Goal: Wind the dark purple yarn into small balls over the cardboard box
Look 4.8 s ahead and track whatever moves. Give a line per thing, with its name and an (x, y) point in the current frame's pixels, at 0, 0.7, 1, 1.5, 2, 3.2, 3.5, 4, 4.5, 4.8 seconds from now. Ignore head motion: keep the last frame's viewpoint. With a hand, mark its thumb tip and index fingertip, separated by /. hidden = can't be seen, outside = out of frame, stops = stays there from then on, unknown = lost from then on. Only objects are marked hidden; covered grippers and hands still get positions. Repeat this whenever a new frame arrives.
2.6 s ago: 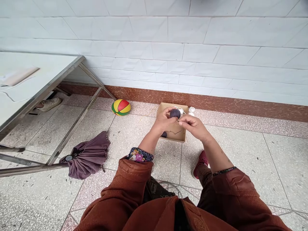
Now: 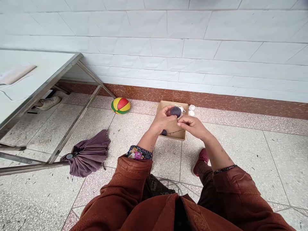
dark purple yarn ball: (176, 112) (176, 112) (183, 121) (175, 113) (176, 113) (180, 117) (175, 115) (179, 115) (183, 123) (177, 112)
left hand: (178, 118)/(177, 108) (178, 118)/(179, 108) (181, 127)/(184, 109) (177, 119)/(178, 110) (178, 118)/(178, 110) (180, 124)/(183, 111) (178, 121)/(178, 112) (180, 121)/(182, 110) (182, 129)/(186, 109) (179, 117)/(179, 109)
right hand: (177, 122)/(179, 125) (178, 119)/(180, 123) (184, 112)/(186, 116) (178, 120)/(179, 122) (179, 119)/(180, 123) (182, 114)/(185, 119) (179, 119)/(180, 122) (182, 115)/(184, 120) (183, 114)/(185, 117) (179, 119)/(181, 122)

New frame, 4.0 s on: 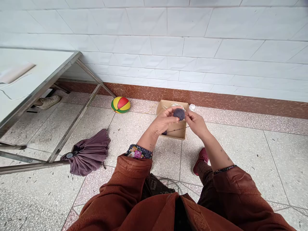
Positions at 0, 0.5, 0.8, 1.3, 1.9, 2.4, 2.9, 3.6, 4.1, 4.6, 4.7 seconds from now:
dark purple yarn ball: (179, 114) (183, 123) (177, 112) (183, 120) (182, 120) (176, 112) (184, 120) (185, 123) (175, 111) (186, 121) (185, 120)
left hand: (180, 120)/(182, 110) (182, 129)/(186, 108) (179, 117)/(179, 108) (181, 126)/(186, 110) (182, 125)/(184, 112) (178, 115)/(179, 108) (182, 125)/(186, 110) (186, 129)/(187, 109) (180, 115)/(179, 107) (187, 128)/(190, 111) (187, 126)/(189, 109)
right hand: (182, 115)/(184, 120) (183, 113)/(185, 117) (180, 119)/(181, 122) (184, 113)/(184, 117) (184, 113)/(185, 116) (177, 123)/(178, 126) (184, 112)/(185, 116) (187, 112)/(187, 115) (177, 122)/(178, 125) (187, 111)/(187, 115) (186, 110)/(187, 114)

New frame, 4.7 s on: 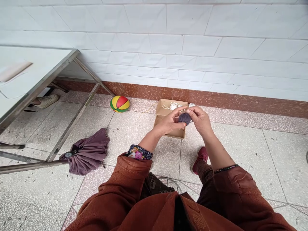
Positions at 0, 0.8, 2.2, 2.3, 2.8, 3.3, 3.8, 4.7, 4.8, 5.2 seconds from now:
dark purple yarn ball: (184, 119) (176, 111) (180, 113) (171, 106) (182, 121) (175, 113) (179, 115) (174, 111) (176, 113) (180, 115)
left hand: (186, 125)/(189, 108) (179, 116)/(179, 105) (179, 116)/(178, 109) (173, 109)/(170, 105) (181, 128)/(182, 117) (177, 119)/(175, 109) (181, 123)/(181, 109) (178, 116)/(175, 107) (179, 119)/(178, 109) (181, 118)/(184, 109)
right hand: (186, 109)/(186, 114) (179, 120)/(179, 123) (185, 110)/(184, 115) (179, 115)/(180, 119) (184, 112)/(185, 116) (177, 123)/(179, 126) (182, 113)/(184, 117) (175, 122)/(177, 125) (178, 120)/(178, 123) (183, 114)/(184, 117)

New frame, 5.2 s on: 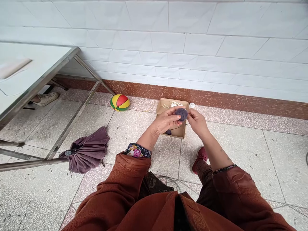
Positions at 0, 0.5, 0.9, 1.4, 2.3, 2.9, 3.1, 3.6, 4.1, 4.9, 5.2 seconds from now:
dark purple yarn ball: (181, 115) (175, 113) (183, 118) (176, 114) (177, 115) (175, 112) (176, 113) (182, 116) (177, 110) (182, 117) (174, 110)
left hand: (182, 118)/(185, 108) (179, 119)/(180, 107) (183, 124)/(185, 109) (179, 119)/(180, 111) (178, 123)/(179, 113) (180, 115)/(176, 109) (181, 118)/(178, 111) (183, 119)/(188, 109) (179, 113)/(180, 104) (183, 120)/(185, 111) (176, 113)/(175, 107)
right hand: (184, 113)/(184, 117) (179, 120)/(180, 123) (185, 113)/(186, 117) (185, 115)/(184, 119) (187, 113)/(185, 114) (178, 122)/(179, 125) (181, 120)/(181, 123) (185, 114)/(185, 117) (179, 120)/(178, 123) (186, 111)/(185, 115) (176, 123)/(177, 127)

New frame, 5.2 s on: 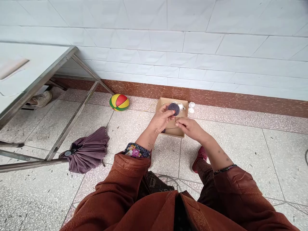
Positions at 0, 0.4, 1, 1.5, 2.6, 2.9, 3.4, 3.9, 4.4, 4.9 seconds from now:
dark purple yarn ball: (174, 109) (182, 119) (173, 108) (185, 119) (177, 112) (179, 115) (175, 111) (187, 123) (176, 112) (187, 121)
left hand: (176, 112)/(175, 106) (183, 125)/(185, 116) (176, 111)/(172, 104) (184, 126)/(187, 114) (180, 114)/(178, 109) (182, 121)/(182, 113) (178, 115)/(177, 108) (186, 129)/(190, 114) (179, 115)/(175, 109) (187, 126)/(188, 110)
right hand: (176, 122)/(177, 126) (186, 111)/(187, 116) (174, 126)/(176, 130) (188, 109)/(189, 114) (180, 120)/(179, 123) (184, 116)/(183, 119) (177, 122)/(179, 125) (191, 109)/(191, 114) (178, 124)/(178, 127) (188, 111)/(188, 115)

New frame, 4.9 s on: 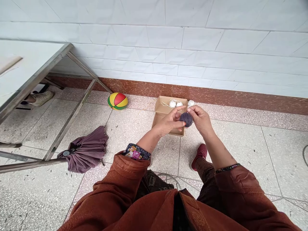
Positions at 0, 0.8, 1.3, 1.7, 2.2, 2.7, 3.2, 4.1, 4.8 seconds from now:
dark purple yarn ball: (186, 119) (178, 113) (185, 121) (177, 113) (183, 122) (175, 114) (174, 112) (182, 126) (182, 124)
left hand: (186, 125)/(188, 109) (180, 117)/(182, 106) (183, 122)/(186, 106) (177, 113)/(178, 108) (183, 125)/(182, 111) (178, 118)/(173, 111) (176, 113)/(171, 109) (182, 131)/(180, 121) (182, 128)/(181, 119)
right hand: (187, 109)/(187, 114) (180, 117)/(181, 122) (185, 111)/(187, 115) (182, 114)/(183, 118) (183, 112)/(185, 116) (179, 118)/(180, 121) (176, 121)/(178, 125) (182, 114)/(184, 118) (184, 111)/(186, 116)

